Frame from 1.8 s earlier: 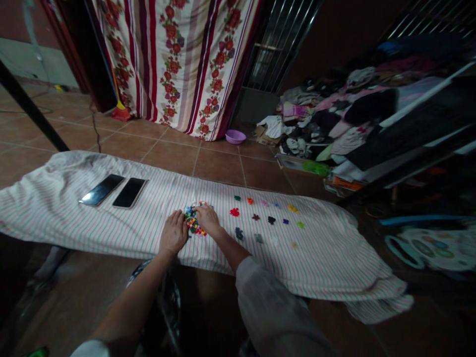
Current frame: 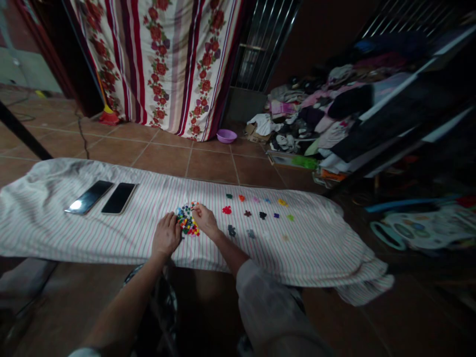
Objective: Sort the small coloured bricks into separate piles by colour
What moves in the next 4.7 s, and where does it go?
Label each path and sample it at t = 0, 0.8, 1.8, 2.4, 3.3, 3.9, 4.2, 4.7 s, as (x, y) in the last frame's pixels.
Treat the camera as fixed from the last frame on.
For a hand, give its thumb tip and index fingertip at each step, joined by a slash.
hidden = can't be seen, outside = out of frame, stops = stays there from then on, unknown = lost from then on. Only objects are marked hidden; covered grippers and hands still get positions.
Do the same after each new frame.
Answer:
small black brick: (193, 208) (256, 215) (265, 218) hidden hidden hidden hidden hidden
small dark grey brick: hidden hidden hidden hidden (189, 217) (217, 228) (236, 237) (235, 235)
left hand: (179, 227)/(181, 221) (178, 229)/(179, 227) (178, 229)/(178, 228) (174, 225)/(174, 214) (175, 225)/(177, 216) (176, 228)/(178, 221) (177, 232)/(178, 226) (171, 227)/(171, 221)
right hand: (194, 212)/(192, 210) (257, 217)/(255, 215) (269, 222)/(264, 219) (228, 223)/(222, 221) (192, 220)/(188, 217) (220, 233)/(214, 228) (239, 243)/(234, 237) (238, 242)/(234, 235)

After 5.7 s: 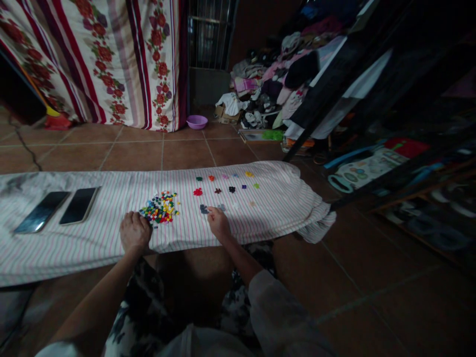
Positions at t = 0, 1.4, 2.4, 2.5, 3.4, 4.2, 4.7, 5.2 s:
small dark grey brick: hidden hidden hidden hidden (176, 218) (207, 209) (210, 209) (209, 205)
right hand: (211, 215)/(205, 208) (204, 210)/(200, 205) (159, 224)/(156, 224) (156, 226)/(155, 227) (176, 223)/(172, 221) (209, 211)/(205, 208) (213, 212)/(209, 207) (212, 208)/(207, 205)

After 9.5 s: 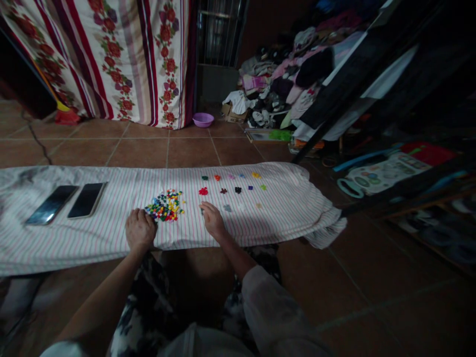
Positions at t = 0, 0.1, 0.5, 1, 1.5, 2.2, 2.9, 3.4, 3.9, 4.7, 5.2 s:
small light grey brick: hidden hidden hidden hidden (173, 206) (227, 203) (224, 206) hidden hidden hidden hidden
right hand: (205, 212)/(197, 207) (206, 211)/(198, 205) (180, 213)/(176, 212) (169, 213)/(167, 213) (174, 208)/(171, 208) (229, 205)/(224, 203) (225, 208)/(221, 205) (214, 206)/(210, 203) (169, 226)/(165, 226) (170, 210)/(166, 209) (169, 209)/(165, 209)

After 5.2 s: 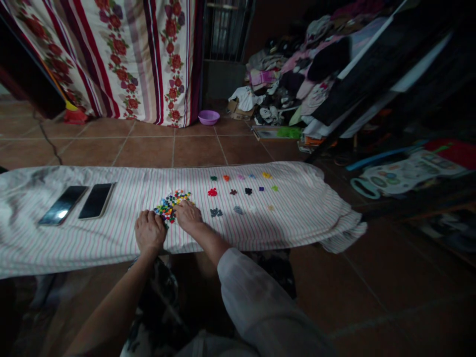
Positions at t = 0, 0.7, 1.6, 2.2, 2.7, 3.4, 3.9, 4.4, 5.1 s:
small dark grey brick: hidden (174, 207) (213, 208) (218, 211) (220, 211) (219, 211) hidden hidden hidden
left hand: (158, 216)/(155, 212) (158, 217)/(156, 212) (158, 217)/(156, 213) (157, 217)/(155, 212) (167, 232)/(156, 220) (175, 220)/(155, 208) (172, 221)/(157, 210) stops
right hand: (178, 210)/(174, 211) (176, 210)/(173, 209) (215, 210)/(212, 206) (220, 215)/(216, 211) (225, 216)/(218, 208) (225, 217)/(217, 210) (177, 214)/(175, 214) (176, 214)/(173, 213) (178, 211)/(175, 207)

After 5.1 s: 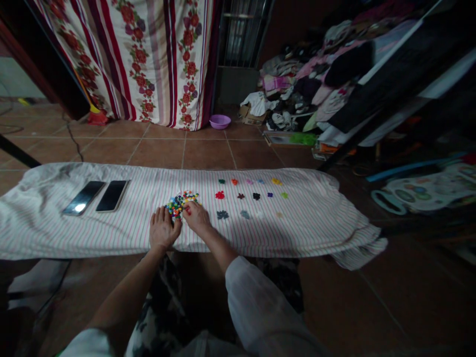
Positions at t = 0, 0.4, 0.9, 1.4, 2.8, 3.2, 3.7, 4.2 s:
small dark grey brick: (184, 207) (196, 206) (226, 209) (222, 210) hidden hidden hidden hidden
small white brick: hidden hidden hidden hidden hidden hidden (200, 204) (256, 203)
right hand: (186, 211)/(182, 208) (197, 208)/(193, 205) (229, 211)/(223, 208) (227, 213)/(218, 208) (195, 211)/(193, 213) (195, 211)/(193, 211) (201, 205)/(200, 206) (258, 208)/(253, 204)

